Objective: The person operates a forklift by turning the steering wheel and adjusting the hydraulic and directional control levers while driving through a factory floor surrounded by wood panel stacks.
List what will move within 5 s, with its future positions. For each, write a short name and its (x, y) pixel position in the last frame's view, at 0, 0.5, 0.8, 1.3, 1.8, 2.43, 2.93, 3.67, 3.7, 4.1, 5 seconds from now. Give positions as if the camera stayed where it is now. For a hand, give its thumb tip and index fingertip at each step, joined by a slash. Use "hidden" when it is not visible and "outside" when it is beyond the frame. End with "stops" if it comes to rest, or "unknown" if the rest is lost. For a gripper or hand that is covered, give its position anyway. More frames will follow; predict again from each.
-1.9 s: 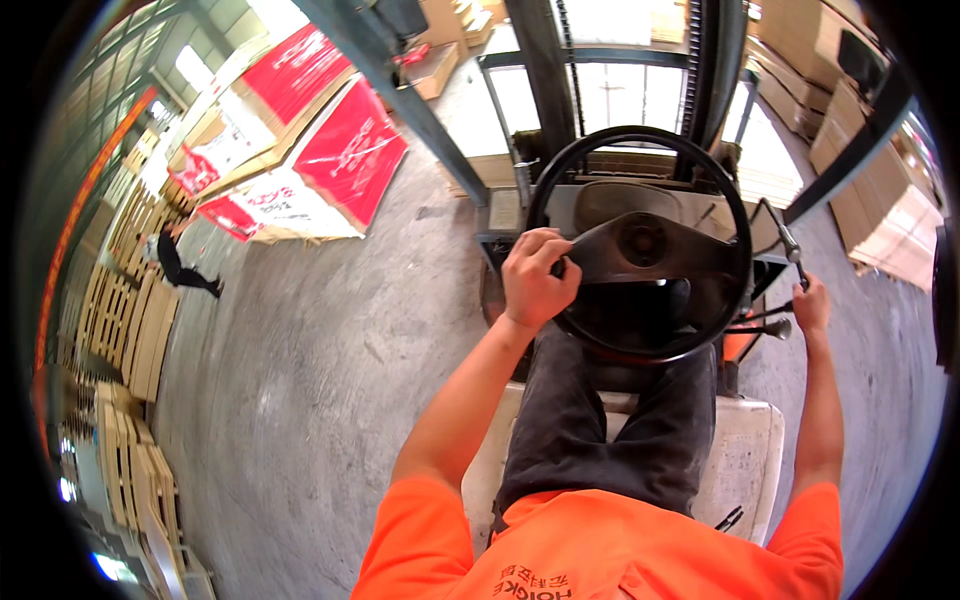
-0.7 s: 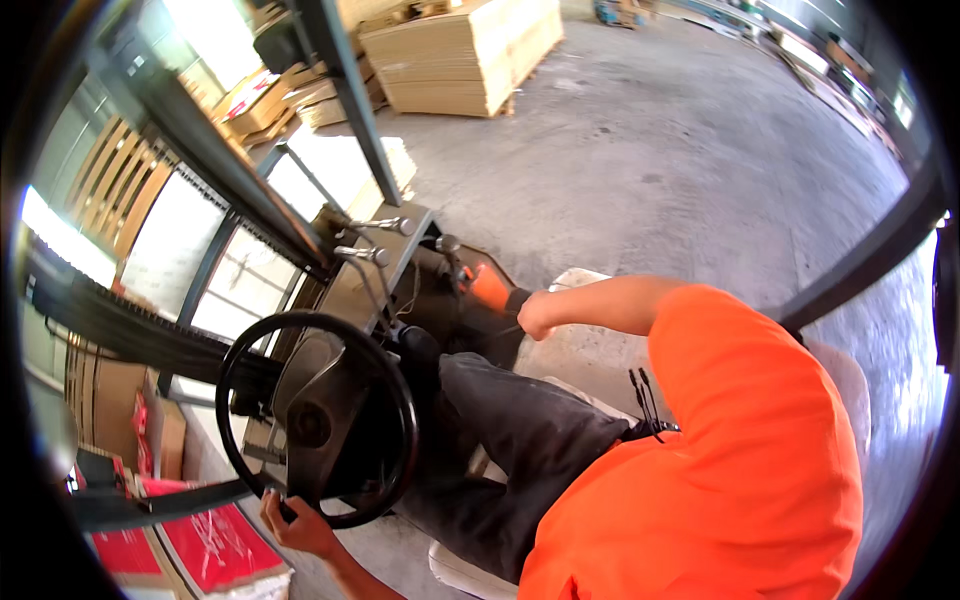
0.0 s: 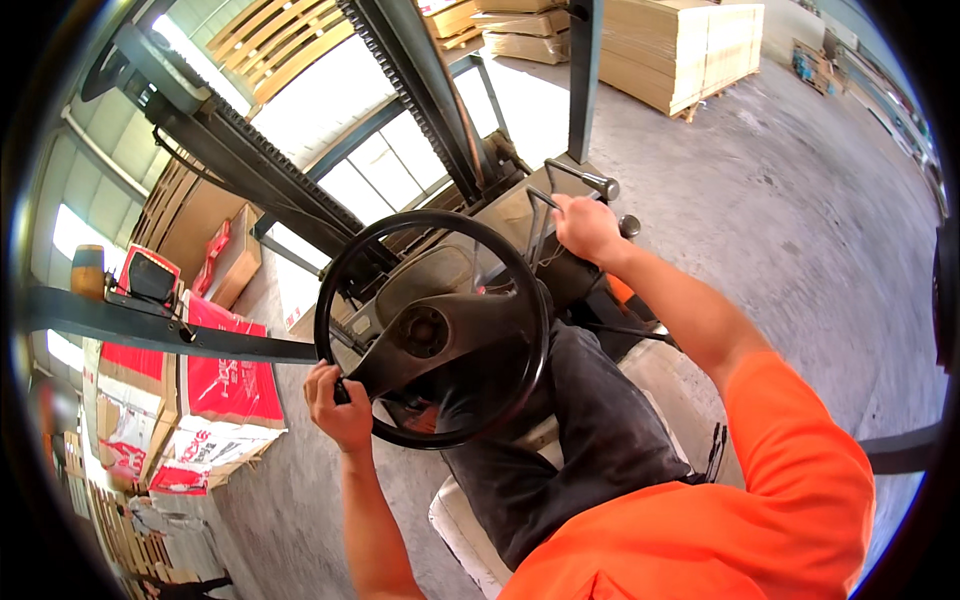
black steering wheel: (430, 328) (430, 325) (426, 318) (475, 304) (507, 286) (511, 278) (532, 267) (750, 59) (754, 63) (762, 102) (758, 117)
short hydraulic lift lever: (552, 202) (559, 212) (555, 207) (576, 190) (590, 169) (585, 162) (613, 125) (668, 75) (669, 73) (694, 61) (672, 72)
left hand: (339, 384)/(334, 373) (399, 211)/(392, 196) (547, 293)/(552, 279) (472, 411)/(473, 401) (410, 344)/(410, 329) (401, 220)/(389, 210) (399, 231)/(382, 218) (727, 60)/(721, 52) (712, 47)/(704, 38) outside (656, 15)/(627, 9)
right hand: (549, 212)/(551, 201) (567, 227)/(567, 213) (567, 217)/(565, 204) (587, 200)/(584, 191) (601, 178)/(601, 176) (601, 175)/(596, 172) (631, 140)/(627, 142) (692, 86)/(687, 88) (694, 82)/(688, 85) (710, 62)/(705, 69) (689, 71)/(682, 74)

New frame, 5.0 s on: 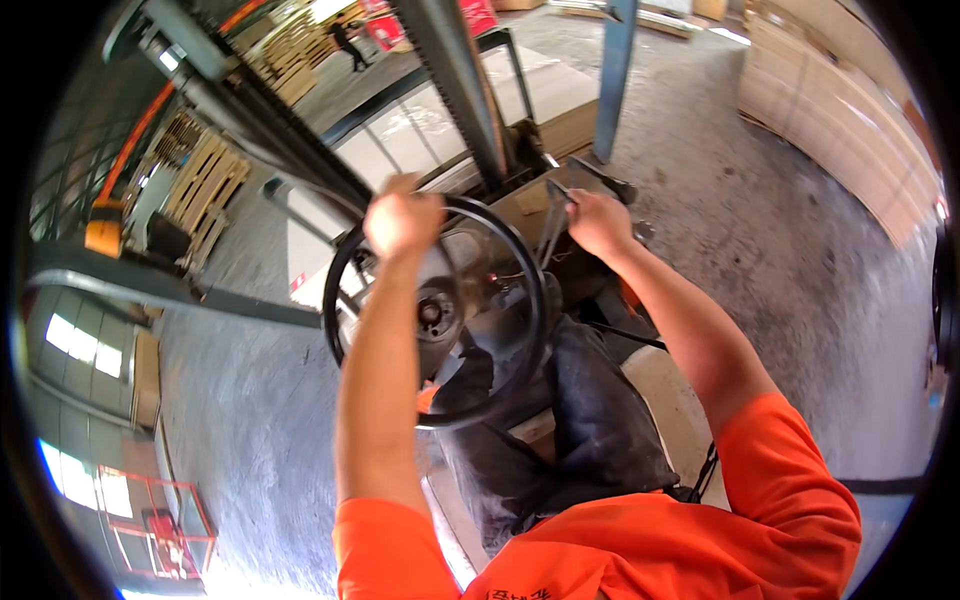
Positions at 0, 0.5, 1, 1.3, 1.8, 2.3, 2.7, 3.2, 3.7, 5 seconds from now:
black steering wheel: (435, 310) (426, 303) (424, 304) (426, 309) (419, 301) (403, 313) (358, 338) (310, 353) (283, 361) (305, 354)
short hydraulic lift lever: (566, 193) (562, 183) (539, 179) (532, 179) (534, 182) (538, 205) (507, 260) (459, 335) stops
black-knobbed direction lever: (648, 342) (648, 342) (648, 342) (648, 342) (648, 342) (648, 342) (648, 342) (648, 342) (437, 501) (424, 456)
left hand: (427, 193)/(416, 177) (326, 337)/(317, 321) (351, 369)/(335, 350) (443, 385)/(432, 365) (467, 206)/(466, 188) (326, 242)/(324, 230) (300, 358)/(299, 347) (283, 378)/(283, 371) (272, 380)/(270, 374) (273, 286)/(276, 269)
right hand: (574, 204)/(576, 200) (561, 219)/(561, 217) (551, 212)/(551, 210) (546, 212)/(546, 211) (545, 200)/(550, 196) (540, 216)/(550, 213) (499, 280)/(511, 274) (461, 424)/(481, 406) (458, 495)/(469, 498) (399, 358)/(418, 345)

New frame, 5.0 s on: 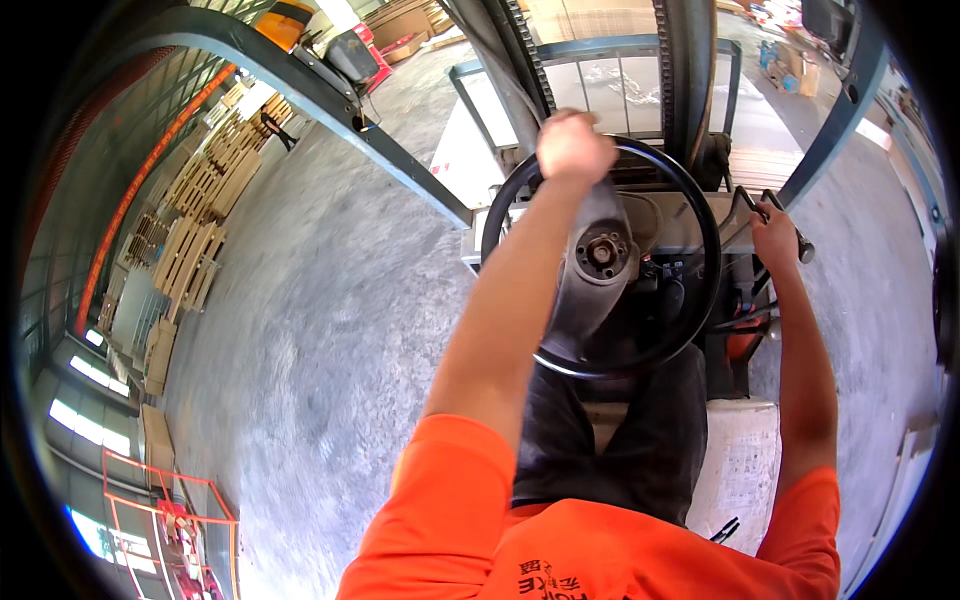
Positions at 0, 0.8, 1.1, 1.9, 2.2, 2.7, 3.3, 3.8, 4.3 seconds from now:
black steering wheel: (602, 255) (612, 271) (634, 273) (592, 257) (562, 228) (522, 187) (520, 168) (524, 154) (527, 145)
short hydraulic lift lever: (754, 208) (748, 217) (760, 224) (745, 219) (717, 198) (672, 165) (667, 146) (653, 131) (647, 121)
left hand: (595, 139)/(591, 123) (684, 188)/(685, 172) (571, 350)/(583, 348) (674, 174)/(676, 158) (565, 126)/(564, 113) (454, 178)/(454, 167) (466, 204)/(468, 196) (467, 125)/(468, 118) (519, 81)/(518, 74)
right hand: (753, 215)/(756, 206) (758, 231)/(757, 219) (766, 237)/(765, 225) (747, 227)/(747, 217) (717, 207)/(720, 198) (670, 169)/(674, 163) (665, 150)/(667, 144) (654, 136)/(657, 131) (648, 126)/(652, 122)

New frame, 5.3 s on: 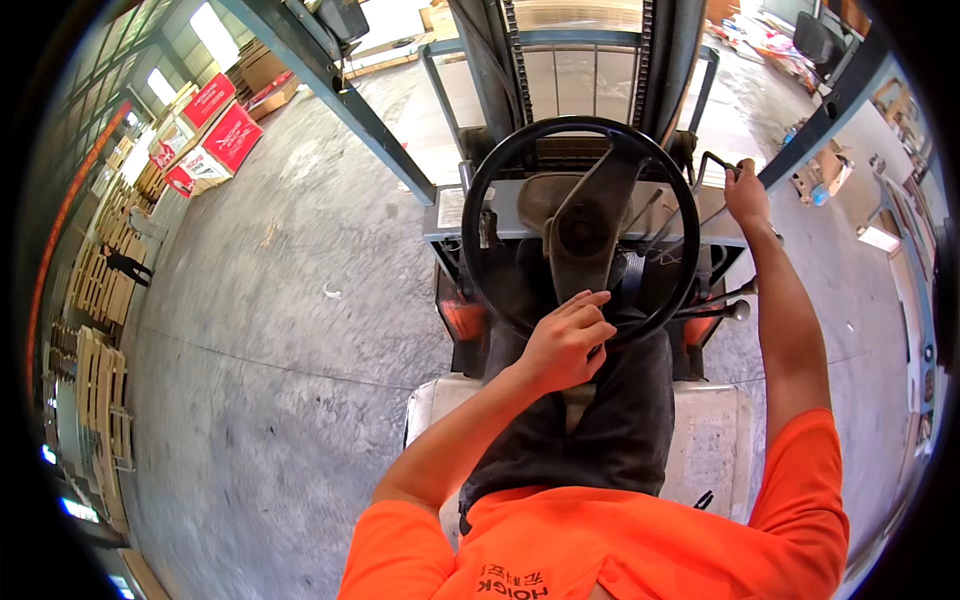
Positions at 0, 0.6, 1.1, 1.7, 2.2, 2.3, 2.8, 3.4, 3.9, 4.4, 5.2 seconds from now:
black steering wheel: (581, 232) (581, 225) (584, 222) (577, 222) (568, 222) (570, 220) (568, 216) (563, 217) (561, 209) (565, 211) (564, 218)
short hydraulic lift lever: (727, 167) (726, 162) (731, 198) (721, 205) stops
long hydraulic tilt lever: (766, 225) (766, 225) (766, 225) (746, 159) (743, 159) (745, 159) (741, 155) (749, 213) (744, 210) (744, 210) (734, 151)
black-knobbed direction lever: (732, 310) (732, 310) (732, 310) (732, 310) (732, 310) (732, 310) (732, 310) (732, 310) (706, 306) (713, 375) (713, 375)
left hand: (600, 338)/(608, 333) (604, 328)/(611, 321) (622, 326)/(630, 317) (614, 327)/(621, 321) (601, 324)/(610, 317) (601, 324)/(610, 318) (611, 318)/(620, 310) (545, 119)/(538, 109) (606, 301)/(615, 290) (598, 117)/(594, 114) (642, 138)/(647, 125)
right hand: (729, 170)/(741, 165) (730, 165)/(739, 160) (732, 209)/(745, 196) (758, 162)/(763, 156) (752, 158)/(757, 151) (753, 159)/(757, 152) (751, 157)/(757, 150) (754, 230)/(765, 219) (703, 309)/(709, 316) (732, 299)/(742, 288) (750, 147)/(752, 148)

